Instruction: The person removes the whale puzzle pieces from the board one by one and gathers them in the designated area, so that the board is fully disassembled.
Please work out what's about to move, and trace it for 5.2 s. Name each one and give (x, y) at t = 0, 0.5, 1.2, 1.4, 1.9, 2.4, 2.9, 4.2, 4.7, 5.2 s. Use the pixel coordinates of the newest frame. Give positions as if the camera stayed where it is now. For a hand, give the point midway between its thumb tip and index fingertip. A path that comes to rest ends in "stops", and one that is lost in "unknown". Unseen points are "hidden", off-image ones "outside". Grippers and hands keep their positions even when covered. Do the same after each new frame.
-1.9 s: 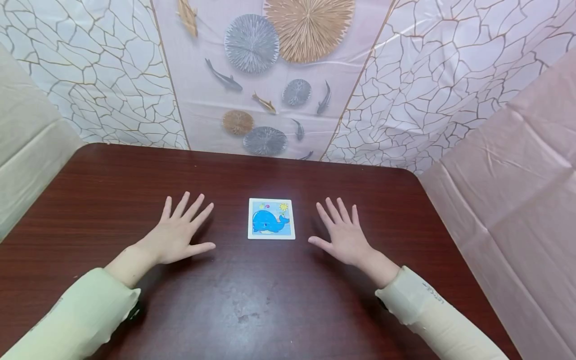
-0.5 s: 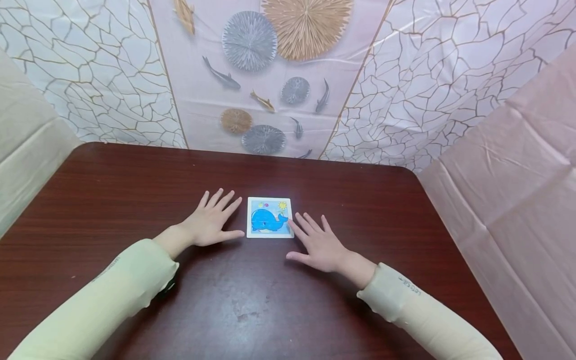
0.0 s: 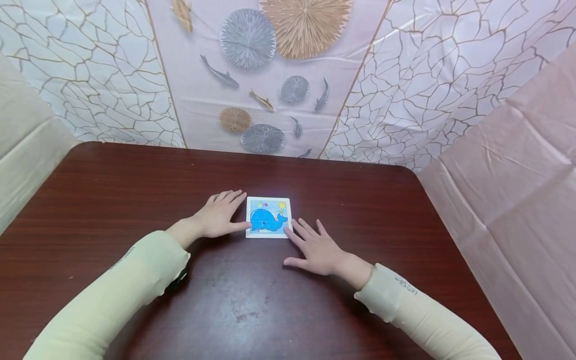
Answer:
left hand: (255, 208) (263, 207) (264, 204) (264, 204) (265, 201) (259, 204) (258, 208) (260, 199) stops

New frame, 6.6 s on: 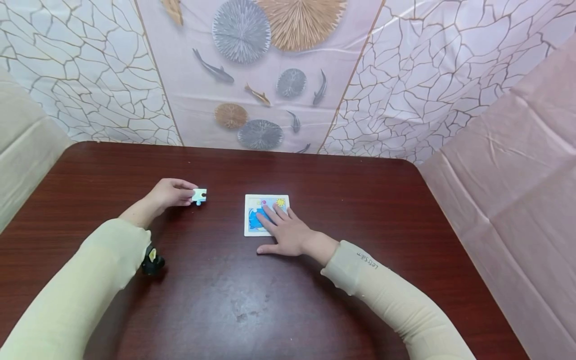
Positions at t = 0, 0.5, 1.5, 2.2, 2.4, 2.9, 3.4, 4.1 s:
left hand: (203, 190) (196, 195) (197, 190) (239, 189) (246, 190) (257, 193) (263, 195) (265, 196)

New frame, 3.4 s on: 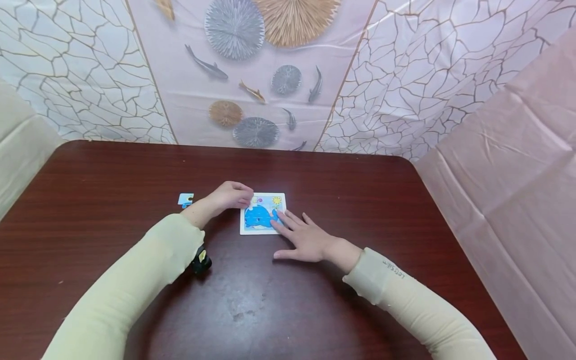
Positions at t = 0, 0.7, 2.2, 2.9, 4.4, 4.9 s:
puzzle piece with pink fish: (262, 200) (262, 200) (263, 200) (256, 197) (207, 195) (206, 196)
left hand: (259, 194) (261, 194) (265, 198) (257, 195) (207, 190) (204, 193)

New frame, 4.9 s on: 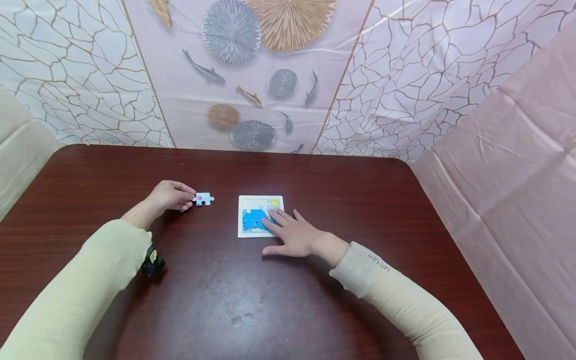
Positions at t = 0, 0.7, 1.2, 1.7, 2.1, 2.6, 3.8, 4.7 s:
left hand: (202, 195) (203, 195) (203, 193) (220, 185) (236, 185) (256, 189) (275, 194) (273, 194)

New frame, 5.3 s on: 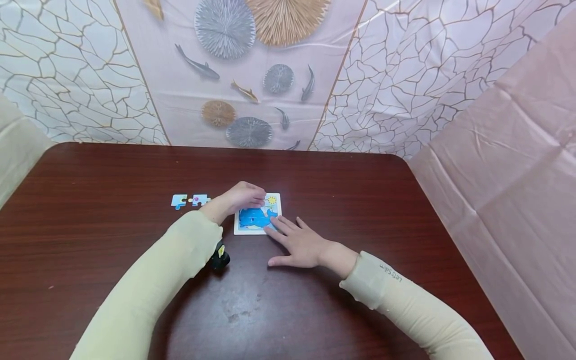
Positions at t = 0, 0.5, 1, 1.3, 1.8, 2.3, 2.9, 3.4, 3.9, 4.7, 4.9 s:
puzzle piece with yellow sun: (272, 201) (272, 201) (274, 202) (275, 202) (276, 203) (274, 201) (259, 196) (242, 191) (230, 194) (218, 196) (218, 197)
left hand: (271, 192) (273, 194) (275, 197) (280, 202) (281, 204) (280, 198) (266, 192) (248, 187) (236, 187) (221, 191) (221, 191)

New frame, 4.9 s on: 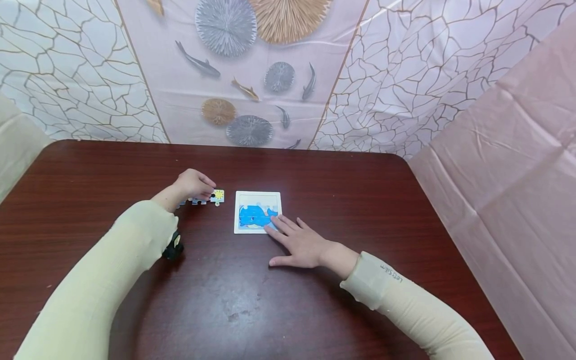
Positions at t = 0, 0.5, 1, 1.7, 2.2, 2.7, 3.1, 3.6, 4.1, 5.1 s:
left hand: (221, 190) (222, 190) (229, 183) (244, 197) (245, 197) (251, 199) stops

